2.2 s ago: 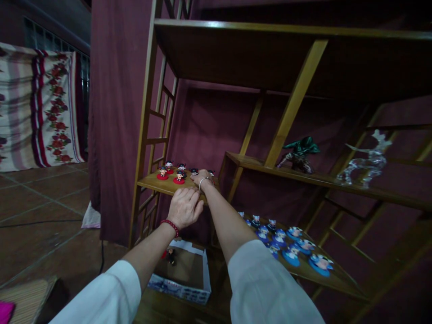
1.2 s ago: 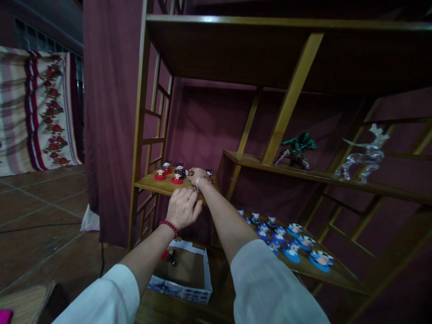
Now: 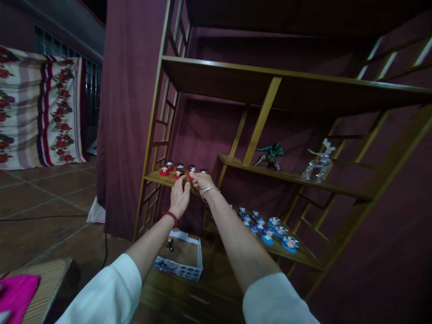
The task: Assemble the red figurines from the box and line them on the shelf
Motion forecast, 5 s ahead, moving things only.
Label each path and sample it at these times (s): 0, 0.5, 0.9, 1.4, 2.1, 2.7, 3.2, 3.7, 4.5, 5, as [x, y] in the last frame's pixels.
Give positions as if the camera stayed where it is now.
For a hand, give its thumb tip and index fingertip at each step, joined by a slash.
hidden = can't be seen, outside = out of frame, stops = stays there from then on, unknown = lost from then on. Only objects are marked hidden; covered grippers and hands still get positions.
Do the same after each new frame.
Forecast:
black-haired figurine on red base: [192, 173] [193, 200] [198, 260] outside outside outside outside outside outside outside
left hand: [188, 184]/[188, 176] [192, 212]/[189, 198] [196, 281]/[188, 247] outside outside outside outside outside outside outside
right hand: [189, 173]/[190, 177] [191, 206]/[191, 204] [197, 274]/[197, 259] outside outside outside outside outside outside outside

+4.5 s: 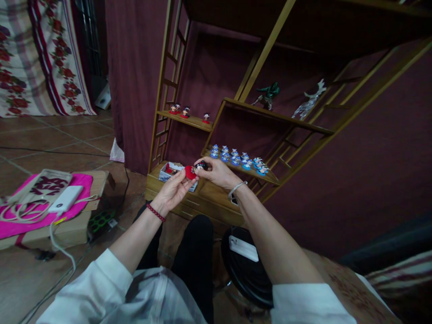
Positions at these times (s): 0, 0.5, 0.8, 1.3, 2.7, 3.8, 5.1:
black-haired figurine on red base: [196, 169] [195, 172] [196, 174] [195, 175] [193, 177] [192, 183] [189, 172]
left hand: [186, 170]/[191, 168] [186, 173]/[190, 171] [187, 175]/[191, 174] [187, 176]/[191, 174] [184, 178]/[190, 178] [185, 183]/[189, 186] [182, 176]/[187, 174]
right hand: [196, 172]/[194, 168] [196, 174]/[193, 169] [196, 176]/[193, 171] [195, 177]/[191, 172] [194, 180]/[189, 175] [191, 184]/[187, 182] [189, 181]/[186, 168]

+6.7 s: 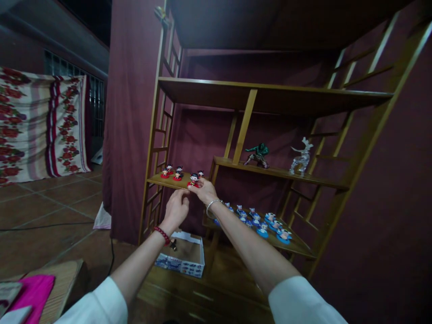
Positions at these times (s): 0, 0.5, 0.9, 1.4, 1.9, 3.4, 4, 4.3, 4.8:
black-haired figurine on red base: [194, 181] [194, 175] [192, 173] stops
left hand: [187, 201]/[191, 194] [195, 194]/[195, 184] [200, 195]/[197, 186] [194, 200]/[197, 186] [193, 199]/[196, 186] [191, 199]/[191, 189] stops
right hand: [188, 187]/[191, 182] [190, 180]/[193, 178] [188, 179]/[191, 177] [187, 179]/[191, 178] [188, 178]/[192, 176] [183, 177]/[181, 174] stops

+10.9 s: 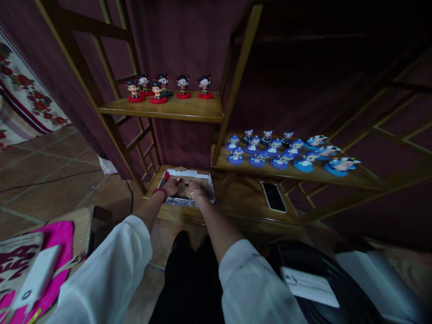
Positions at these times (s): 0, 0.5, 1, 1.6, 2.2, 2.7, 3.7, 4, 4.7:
small black-haired figurine: [186, 184] [189, 188] [192, 205] [211, 294] hidden hidden hidden hidden hidden
round red base: [178, 182] [178, 193] [178, 218] outside hidden hidden hidden hidden outside

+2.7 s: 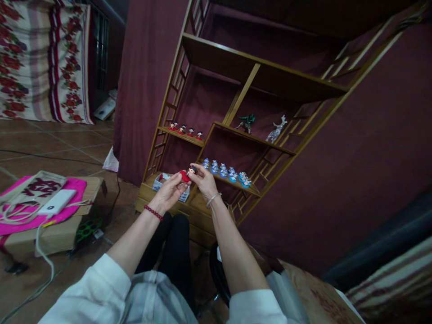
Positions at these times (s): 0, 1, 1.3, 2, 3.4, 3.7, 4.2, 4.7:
small black-haired figurine: [192, 172] [188, 173] [189, 176] [190, 179] [186, 174] [184, 173] [183, 170] [187, 158]
round red base: [184, 176] [183, 179] [183, 180] [185, 184] [180, 179] [179, 179] [178, 175] [183, 162]
left hand: [183, 176]/[185, 173] [180, 178]/[183, 176] [181, 179]/[184, 178] [182, 182]/[185, 181] [179, 180]/[180, 177] [177, 180]/[179, 177] [178, 178]/[177, 173] [182, 162]/[183, 161]
right hand: [189, 174]/[190, 165] [186, 177]/[186, 169] [188, 179]/[187, 171] [188, 183]/[186, 175] [183, 177]/[181, 170] [181, 177]/[179, 170] [181, 173]/[178, 168] [185, 161]/[182, 157]

